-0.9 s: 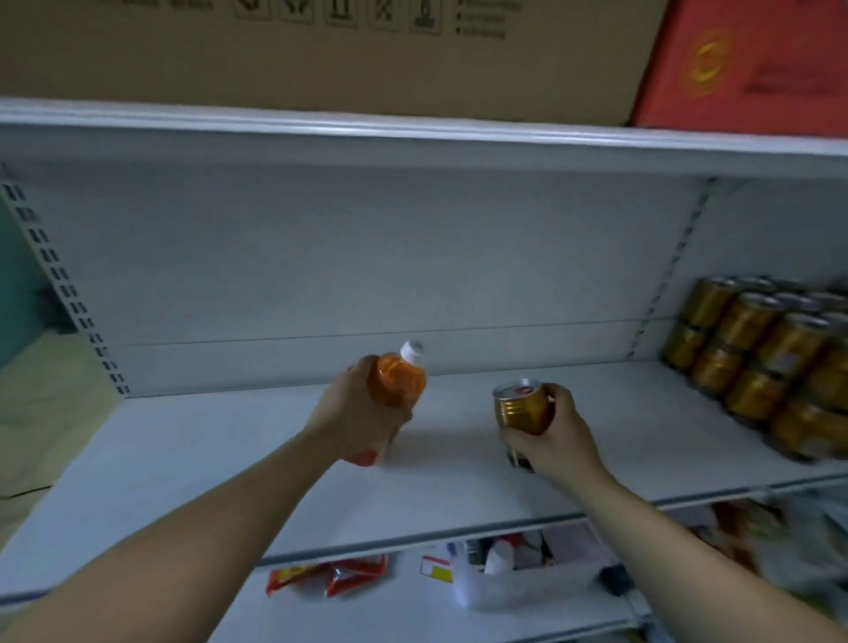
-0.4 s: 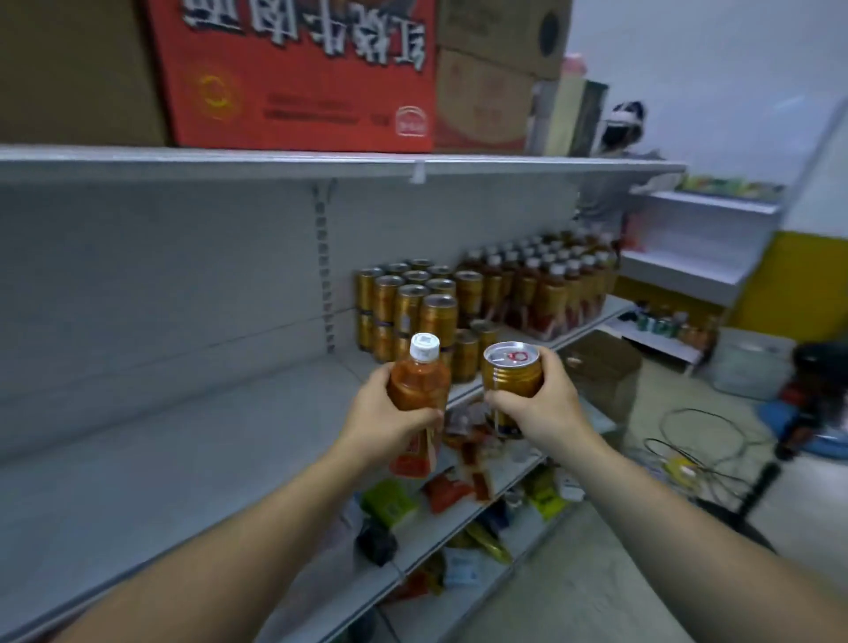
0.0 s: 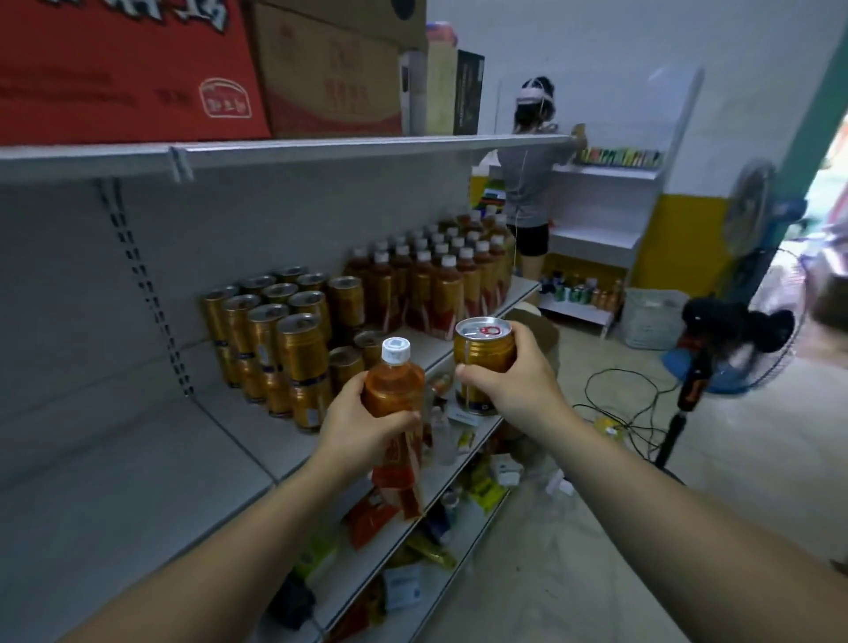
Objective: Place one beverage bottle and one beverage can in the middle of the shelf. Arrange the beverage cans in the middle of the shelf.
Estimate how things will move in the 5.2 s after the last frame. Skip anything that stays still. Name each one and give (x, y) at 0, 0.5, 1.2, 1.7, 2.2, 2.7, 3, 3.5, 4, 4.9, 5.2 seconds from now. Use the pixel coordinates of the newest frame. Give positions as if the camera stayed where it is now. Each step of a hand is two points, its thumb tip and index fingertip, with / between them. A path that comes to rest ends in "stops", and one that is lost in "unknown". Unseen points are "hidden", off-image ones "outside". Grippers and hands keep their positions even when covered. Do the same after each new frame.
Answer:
orange tea bottle with white cap: (395, 422) (389, 366) (333, 390) (421, 324) (427, 298) (407, 300) (413, 294) stops
gold beverage can: (484, 361) (437, 307) (343, 325) stops
left hand: (421, 412)/(390, 375) (409, 361)/(383, 341) (351, 385)/(315, 366) (439, 322)/(406, 306) (438, 301)/(422, 283) (429, 311)/(390, 288) (439, 297)/(385, 284) (345, 298)/(273, 284) (339, 369)/(270, 343) (278, 314)/(224, 320) (272, 290)/(246, 285)
right hand: (455, 365)/(490, 323) (420, 312)/(434, 282) (332, 345)/(328, 295) (405, 271)/(400, 254) (432, 253)/(416, 245) (432, 255)/(413, 252) (432, 255)/(414, 253) (363, 291)/(344, 263) (339, 314)/(332, 283) (335, 278)/(333, 266) (294, 272)/(288, 261)

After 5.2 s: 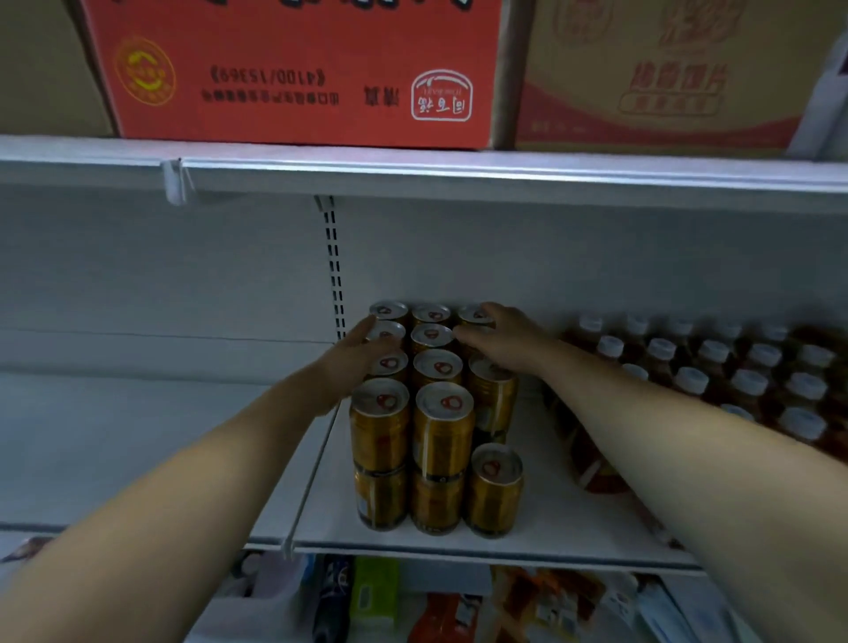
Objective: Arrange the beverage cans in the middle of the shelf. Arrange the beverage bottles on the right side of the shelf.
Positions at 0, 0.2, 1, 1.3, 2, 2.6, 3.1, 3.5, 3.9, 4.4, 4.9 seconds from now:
orange tea bottle with white cap: (613, 427) (613, 427) (613, 427) (613, 427) (613, 427) (631, 433) (595, 428) (628, 420) stops
left hand: (399, 337)/(392, 317) (403, 360)/(407, 329) (410, 496)/(376, 412) (397, 501)/(375, 432) (390, 397)/(358, 340) (659, 433)/(662, 367) (649, 444)/(613, 386) (746, 496)/(648, 415) (730, 487)/(650, 407) (841, 488)/(790, 398) outside
right hand: (447, 323)/(473, 303) (433, 336)/(465, 314) (485, 411)/(503, 377) (467, 431)/(486, 406) (507, 401)/(540, 370) (741, 373)/(727, 350) (732, 386)/(710, 353) (798, 426)/(756, 372) (836, 428)/(786, 371) outside/(809, 379) outside

